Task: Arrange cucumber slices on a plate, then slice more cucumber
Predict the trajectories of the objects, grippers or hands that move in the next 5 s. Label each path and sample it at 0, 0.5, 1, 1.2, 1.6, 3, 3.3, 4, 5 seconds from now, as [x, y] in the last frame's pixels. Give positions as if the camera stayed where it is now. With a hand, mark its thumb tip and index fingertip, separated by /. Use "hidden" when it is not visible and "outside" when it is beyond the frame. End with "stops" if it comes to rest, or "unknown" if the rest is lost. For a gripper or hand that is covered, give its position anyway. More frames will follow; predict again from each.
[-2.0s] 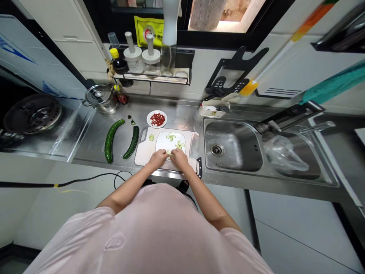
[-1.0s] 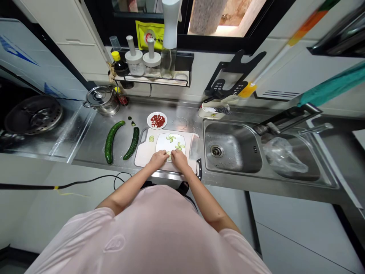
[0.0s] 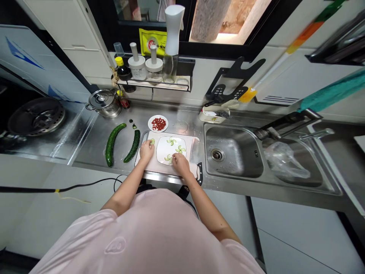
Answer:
thin cucumber slice: [152, 142] [152, 141] [152, 141] [152, 141] [152, 141] [166, 141] [166, 141] [165, 140] [164, 137]
left hand: [152, 145]/[152, 142] [152, 143]/[150, 142] [152, 143]/[150, 142] [151, 143]/[150, 142] [150, 143]/[150, 142] [164, 142]/[162, 142] [165, 142]/[164, 141] [165, 136]/[167, 140] [165, 138]/[163, 130]
right hand: [174, 158]/[173, 157] [177, 157]/[175, 155] [177, 156]/[175, 154] [177, 156]/[175, 154] [177, 156]/[175, 155] [167, 142]/[164, 139] [166, 143]/[165, 144] [167, 139]/[166, 140] [168, 140]/[167, 141]

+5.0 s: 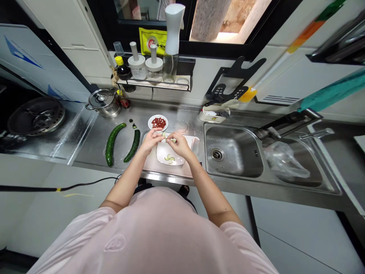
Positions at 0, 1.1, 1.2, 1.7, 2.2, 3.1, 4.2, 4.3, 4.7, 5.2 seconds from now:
thin cucumber slice: [164, 137] [165, 139] [164, 140] [163, 145] stops
left hand: [165, 138]/[163, 130] [164, 141]/[162, 138] [164, 142]/[162, 139] [164, 143]/[162, 142] [162, 145]/[161, 144] stops
right hand: [168, 140]/[167, 141] [166, 144]/[166, 146] [165, 145]/[166, 146] [164, 148]/[165, 149] [165, 148]/[165, 149] [163, 150]/[163, 148] stops

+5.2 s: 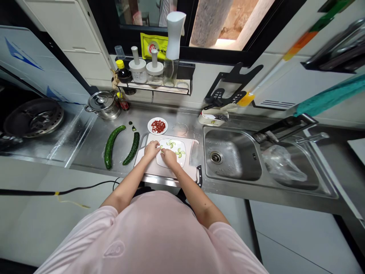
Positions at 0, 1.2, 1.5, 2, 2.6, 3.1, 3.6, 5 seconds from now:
thin cucumber slice: hidden [152, 143] [152, 143] [152, 143] [161, 139] [169, 140] stops
left hand: [160, 148]/[159, 146] [152, 145]/[151, 142] [152, 145]/[151, 142] [152, 143]/[152, 141] [161, 138]/[159, 136] [168, 141]/[166, 137] [170, 140]/[168, 137] [170, 146]/[169, 135]
right hand: [162, 153]/[162, 151] [174, 154]/[172, 154] [176, 156]/[174, 155] [177, 156]/[175, 156] [176, 149]/[174, 148] [176, 137]/[174, 137] [174, 138]/[173, 142] [174, 140]/[174, 143]

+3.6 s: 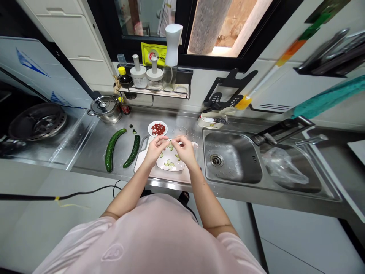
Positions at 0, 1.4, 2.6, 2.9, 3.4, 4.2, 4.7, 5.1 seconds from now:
thin cucumber slice: [170, 142] [170, 143] [169, 143] [168, 145] [162, 150] stops
left hand: [169, 142]/[167, 139] [169, 147]/[168, 137] [169, 147]/[166, 140] [167, 149]/[165, 141] [161, 152]/[161, 148] [159, 153]/[159, 150] stops
right hand: [173, 140]/[173, 144] [174, 142]/[173, 145] [172, 143]/[172, 145] [171, 144]/[170, 147] [165, 149]/[166, 150] stops

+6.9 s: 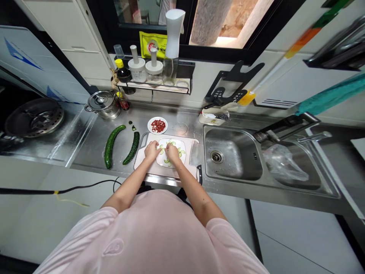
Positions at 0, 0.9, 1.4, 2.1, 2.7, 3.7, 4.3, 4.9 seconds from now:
left hand: [161, 149]/[158, 146] [161, 149]/[158, 146] [160, 149]/[158, 145] [161, 148]/[160, 146] [162, 148]/[162, 149] [151, 144]/[152, 139] [150, 133]/[151, 130] [154, 128]/[156, 126]
right hand: [166, 149]/[167, 148] [168, 149]/[168, 149] [166, 149]/[166, 149] [166, 150]/[165, 150] [165, 150]/[165, 150] [184, 150]/[183, 150] [187, 152]/[186, 152] [187, 153]/[186, 153]

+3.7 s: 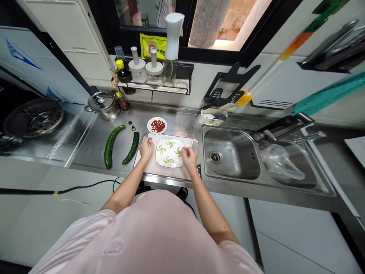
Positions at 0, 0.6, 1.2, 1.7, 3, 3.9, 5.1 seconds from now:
small red chili piece: hidden hidden hidden [153, 127] [172, 136] [170, 142] [170, 143]
left hand: [151, 143]/[152, 139] [150, 133]/[151, 131] [153, 128]/[156, 126] [152, 127]/[152, 127] [171, 138]/[172, 134] [166, 144]/[169, 143] [168, 145]/[171, 144]
right hand: [183, 150]/[182, 150] [186, 151]/[185, 151] [187, 153]/[185, 153] [186, 153]/[185, 153] [173, 137]/[172, 137] [173, 143]/[172, 143] [173, 143]/[172, 143]

